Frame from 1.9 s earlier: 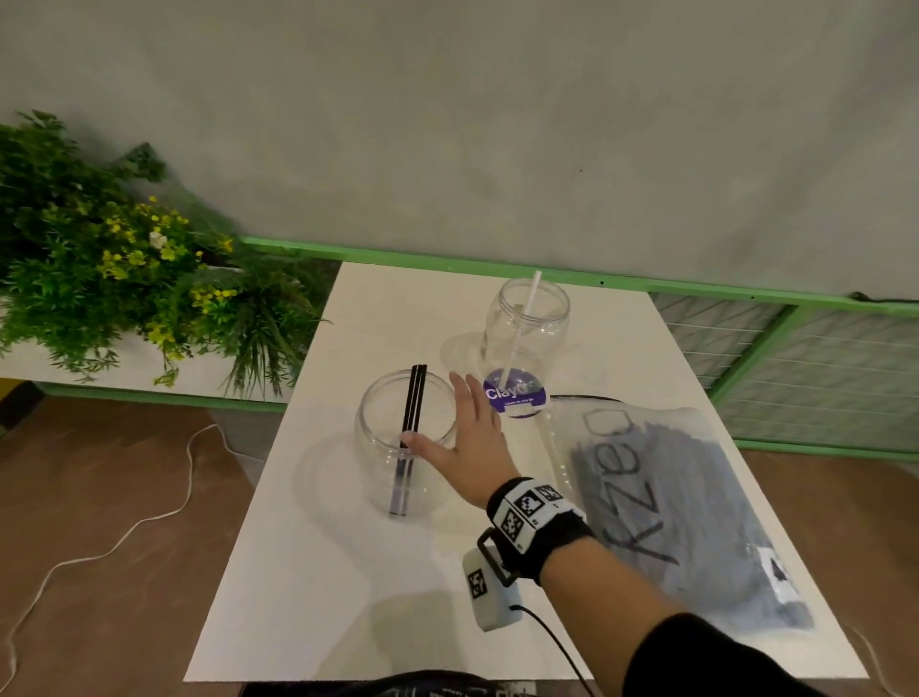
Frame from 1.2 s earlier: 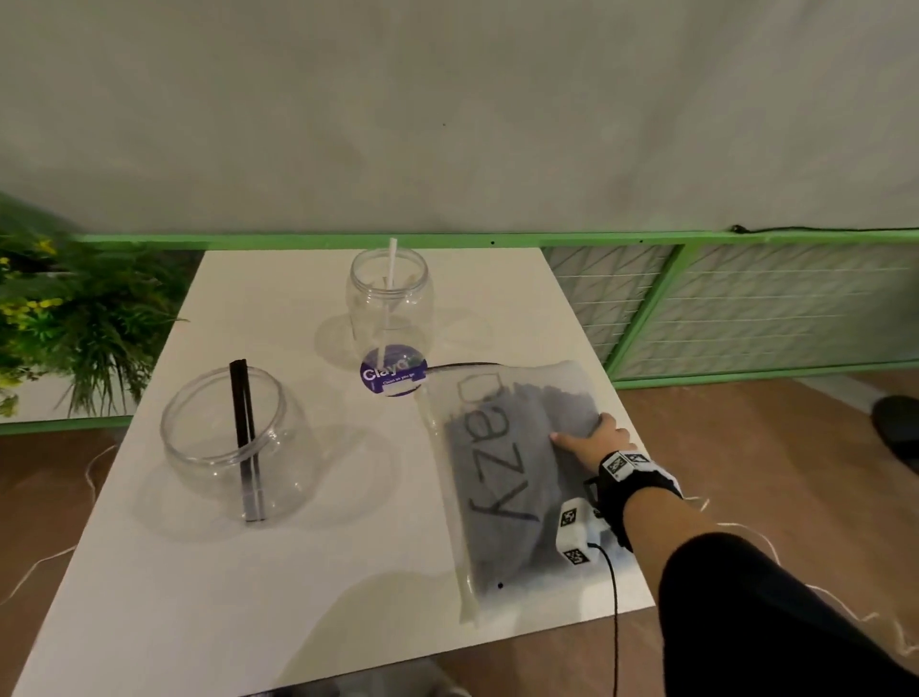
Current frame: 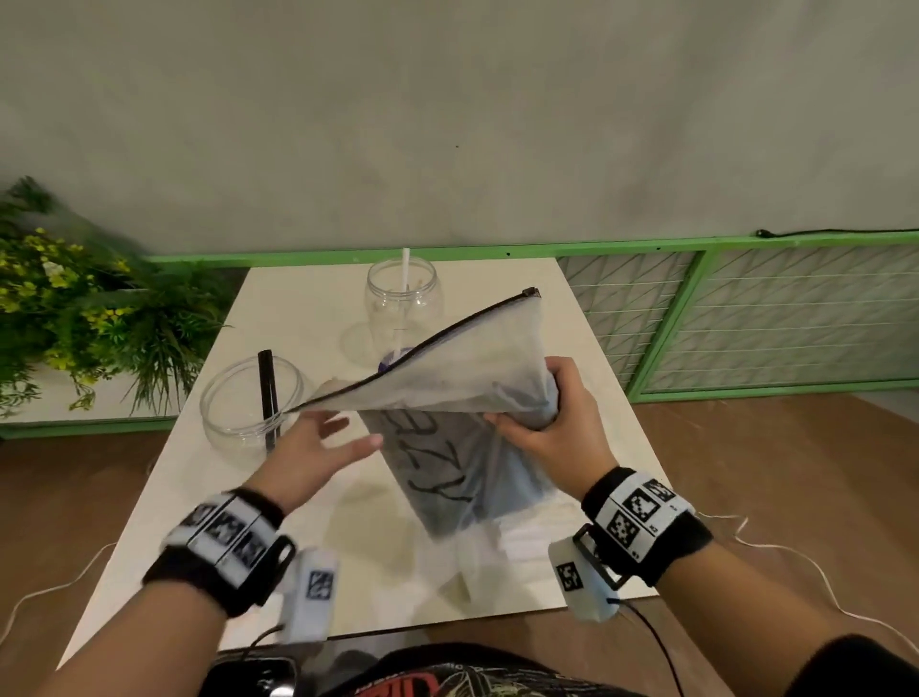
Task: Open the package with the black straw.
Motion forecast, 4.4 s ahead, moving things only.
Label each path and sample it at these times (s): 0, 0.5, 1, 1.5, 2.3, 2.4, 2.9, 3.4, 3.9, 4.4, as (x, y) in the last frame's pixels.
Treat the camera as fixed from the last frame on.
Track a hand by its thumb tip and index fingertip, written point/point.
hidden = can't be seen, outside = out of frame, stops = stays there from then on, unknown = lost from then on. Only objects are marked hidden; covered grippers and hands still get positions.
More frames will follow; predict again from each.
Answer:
frosted zip bag of black straws: (452, 424) (425, 433) (320, 464) (315, 474) (337, 458) (351, 458) (352, 455) (333, 449) (351, 456) (345, 479)
left hand: (383, 442)/(352, 397) (330, 384)/(343, 394) (178, 386)/(209, 390) (176, 385)/(187, 398) (239, 333)/(215, 288) (378, 337)/(372, 305) (377, 332)/(375, 339) (134, 378)/(129, 372) (304, 396)/(293, 395) (334, 445)/(326, 437)
right hand: (491, 419)/(528, 379) (487, 412)/(508, 390) (399, 411)/(406, 385) (420, 357)/(412, 369) (421, 334)/(418, 339) (411, 341)/(410, 346) (418, 333)/(417, 340) (438, 311)/(439, 323) (437, 329)/(434, 336) (402, 432)/(364, 401)

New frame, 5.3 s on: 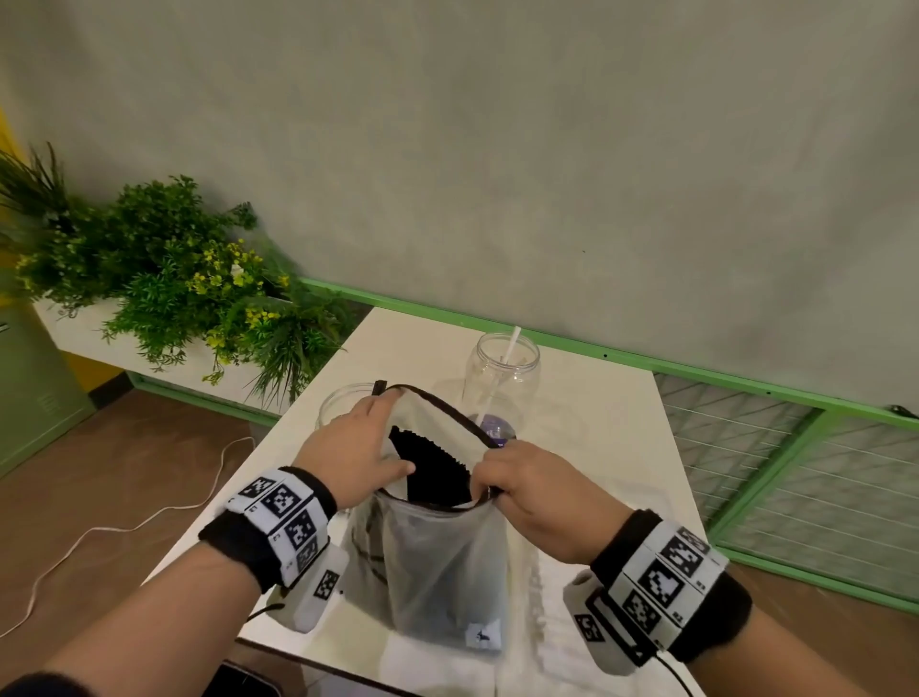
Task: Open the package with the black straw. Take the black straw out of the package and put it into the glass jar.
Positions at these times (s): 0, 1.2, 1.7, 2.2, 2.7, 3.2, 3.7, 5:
frosted zip bag of black straws: (434, 525) (427, 518) (437, 521) (404, 523) (388, 519) (387, 526) (389, 545) (371, 522)
left hand: (412, 461)/(400, 386) (389, 461)/(408, 412) (415, 503)/(418, 419) (381, 465)/(384, 444) (350, 473)/(352, 439) (351, 468)/(358, 487) (376, 529)/(380, 465) (363, 465)/(327, 451)
right hand: (502, 493)/(474, 505) (479, 538)/(466, 512) (466, 546)/(470, 458) (419, 510)/(425, 476) (434, 491)/(429, 472) (407, 530)/(415, 456) (398, 541)/(405, 467) (380, 474)/(382, 437)

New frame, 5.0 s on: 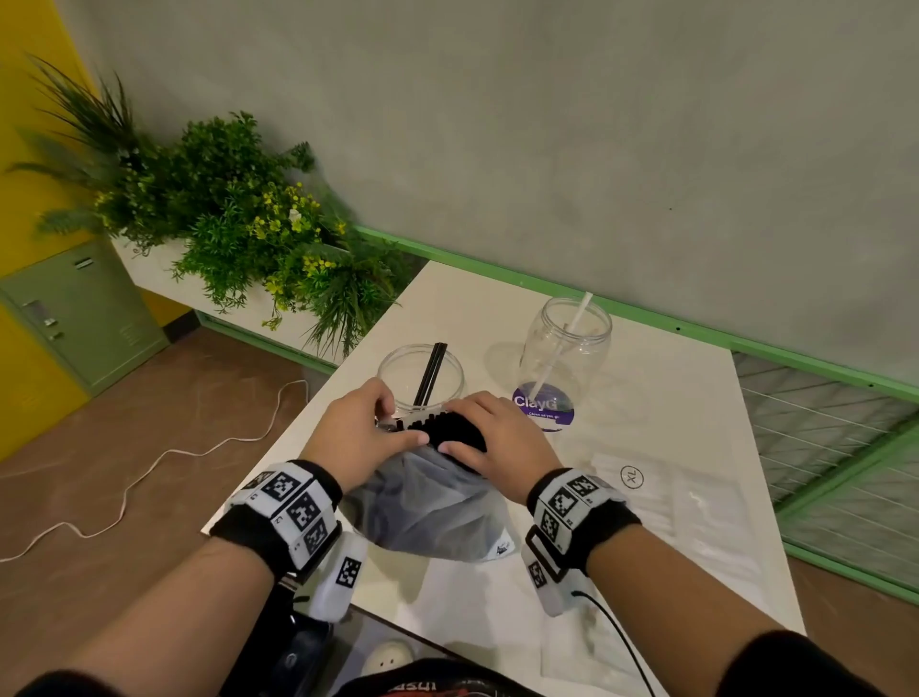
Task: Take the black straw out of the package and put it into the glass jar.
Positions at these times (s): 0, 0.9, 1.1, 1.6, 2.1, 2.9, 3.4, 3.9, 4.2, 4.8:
frosted zip bag of black straws: (431, 493) (434, 491) (438, 490) (434, 506) (443, 498) (446, 507) (440, 514) (446, 501) (449, 494) (452, 476)
left hand: (425, 435)/(389, 417) (416, 441)/(399, 428) (403, 443)/(396, 427) (419, 439)/(418, 420) (412, 458)/(436, 423) (402, 445)/(410, 421) (418, 476)/(432, 427) (426, 456)/(415, 433) (421, 451)/(412, 427) (433, 485)/(429, 482)
right hand: (441, 445)/(444, 405) (452, 441)/(457, 424) (449, 431)/(457, 403) (417, 461)/(419, 410) (444, 456)/(445, 419) (439, 435)/(443, 425) (417, 461)/(429, 408) (429, 442)/(434, 413) (446, 440)/(459, 395) (485, 544)/(476, 510)

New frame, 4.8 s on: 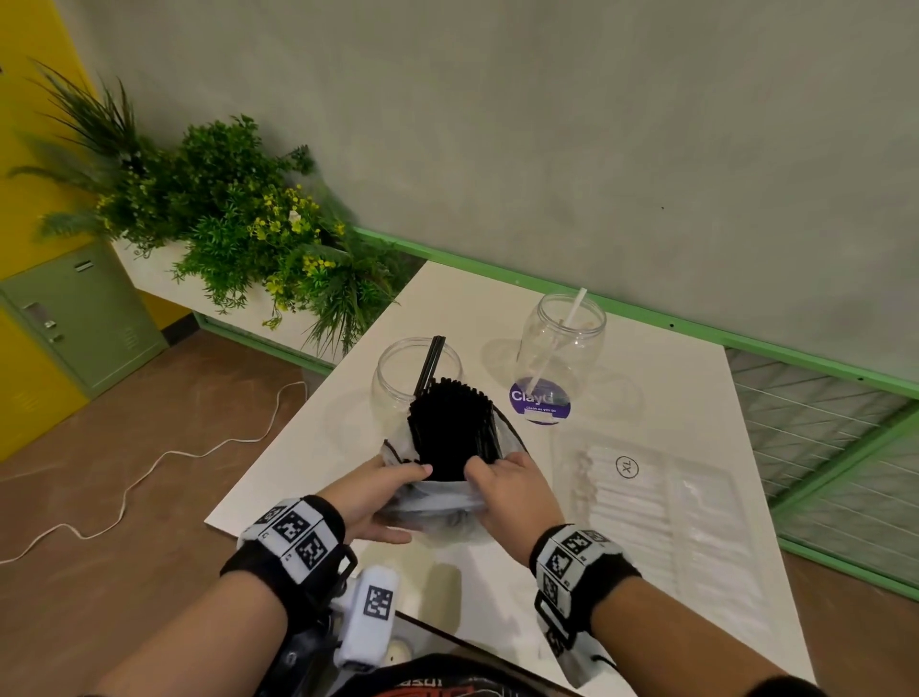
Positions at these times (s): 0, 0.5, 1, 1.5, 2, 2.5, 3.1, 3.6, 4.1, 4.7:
frosted zip bag of black straws: (451, 463) (464, 459) (462, 456) (464, 457) (479, 471) (468, 464) (462, 461) (465, 461) (465, 461) (465, 452)
left hand: (432, 470)/(428, 469) (431, 477)/(437, 454) (434, 470)/(445, 452) (454, 465)/(448, 450) (448, 456)/(439, 453) (439, 460)/(434, 472) (424, 454)/(412, 472) (427, 459)/(420, 467) (430, 464)/(426, 474) (447, 476)/(446, 461)
right hand: (483, 529)/(474, 495) (486, 482)/(489, 455) (460, 490)/(462, 451) (463, 484)/(468, 460) (524, 438)/(523, 402) (450, 482)/(509, 393) (481, 430)/(498, 404) (489, 426)/(516, 383) (478, 428)/(508, 381) (465, 527)/(463, 485)

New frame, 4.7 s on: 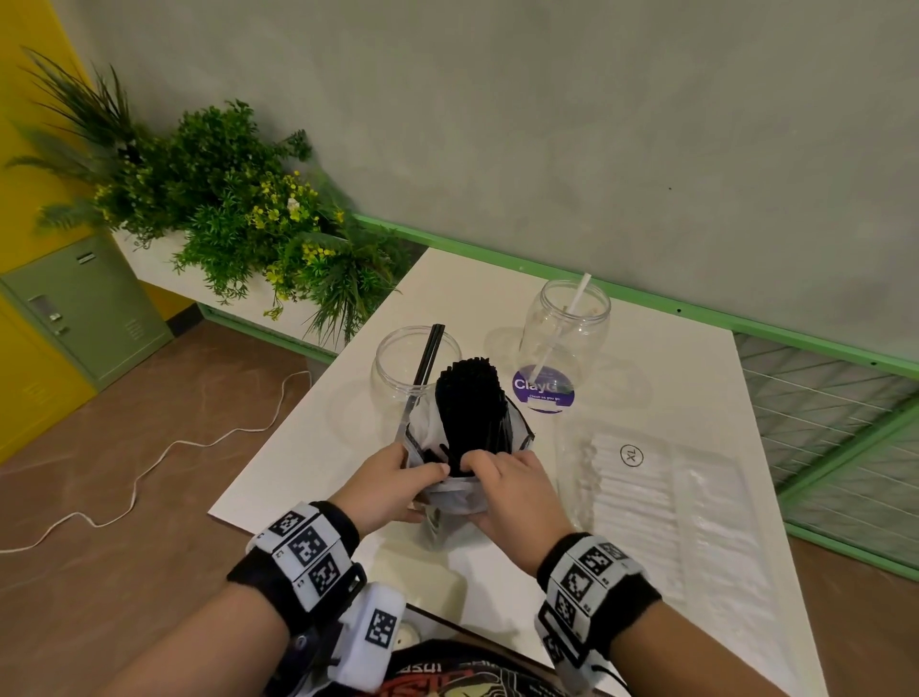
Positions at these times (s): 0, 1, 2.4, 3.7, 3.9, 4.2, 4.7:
frosted zip bag of black straws: (465, 443) (465, 449) (466, 430) (500, 426) (494, 427) (491, 424) (485, 424)
left hand: (447, 468)/(446, 453) (451, 492)/(458, 456) (458, 462)/(462, 441) (469, 451)/(468, 432) (466, 458)/(464, 436) (458, 462)/(457, 427) (457, 438)/(464, 433)
right hand: (466, 518)/(464, 477) (466, 489)/(472, 444) (478, 454)/(494, 383) (494, 464)/(494, 432) (497, 448)/(491, 442) (492, 455)/(485, 428) (470, 464)/(477, 422)

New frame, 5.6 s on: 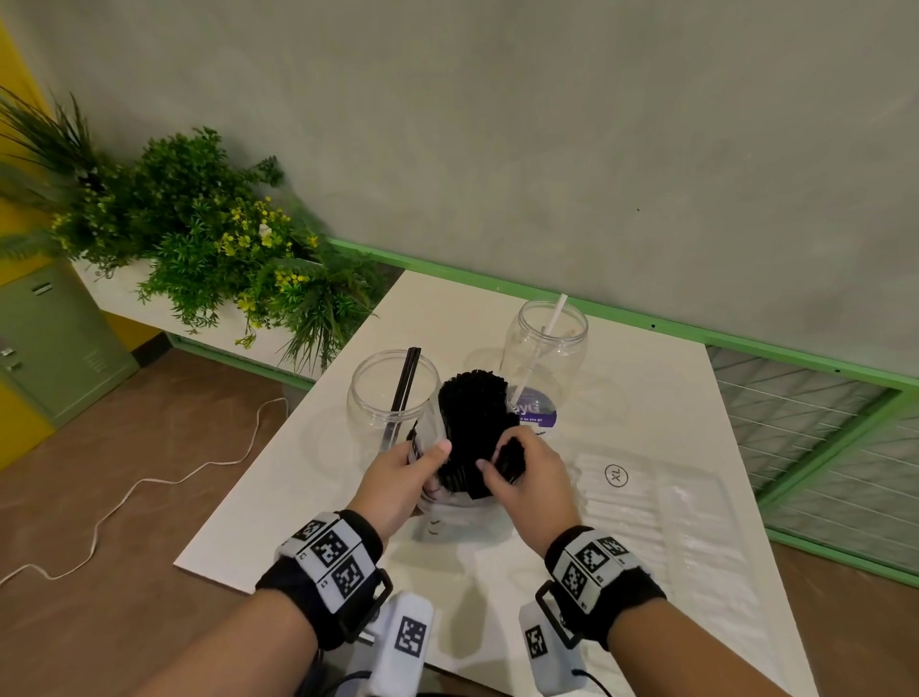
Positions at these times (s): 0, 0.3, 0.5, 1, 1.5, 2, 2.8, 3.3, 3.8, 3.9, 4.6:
frosted zip bag of black straws: (468, 450) (471, 453) (473, 455) (476, 458) (475, 462) (478, 485) (478, 489) (490, 488) (489, 490) (487, 489) (321, 494)
left hand: (447, 438)/(433, 469) (448, 437)/(449, 465) (455, 463)/(466, 485) (444, 474)/(428, 489) (444, 468)/(454, 483) (407, 508)/(437, 455) (435, 500)/(416, 490) (441, 495)/(449, 463) (476, 550)/(460, 459) (475, 555)/(459, 467) (313, 553)/(303, 489)
right hand: (476, 464)/(493, 449) (479, 468)/(527, 401) (449, 479)/(518, 391) (459, 491)/(539, 399) (455, 500)/(514, 413) (493, 488)/(518, 458) (504, 473)/(524, 433) (465, 501)/(544, 425) (471, 511)/(513, 447) (468, 519)/(502, 451) (305, 531)/(340, 453)

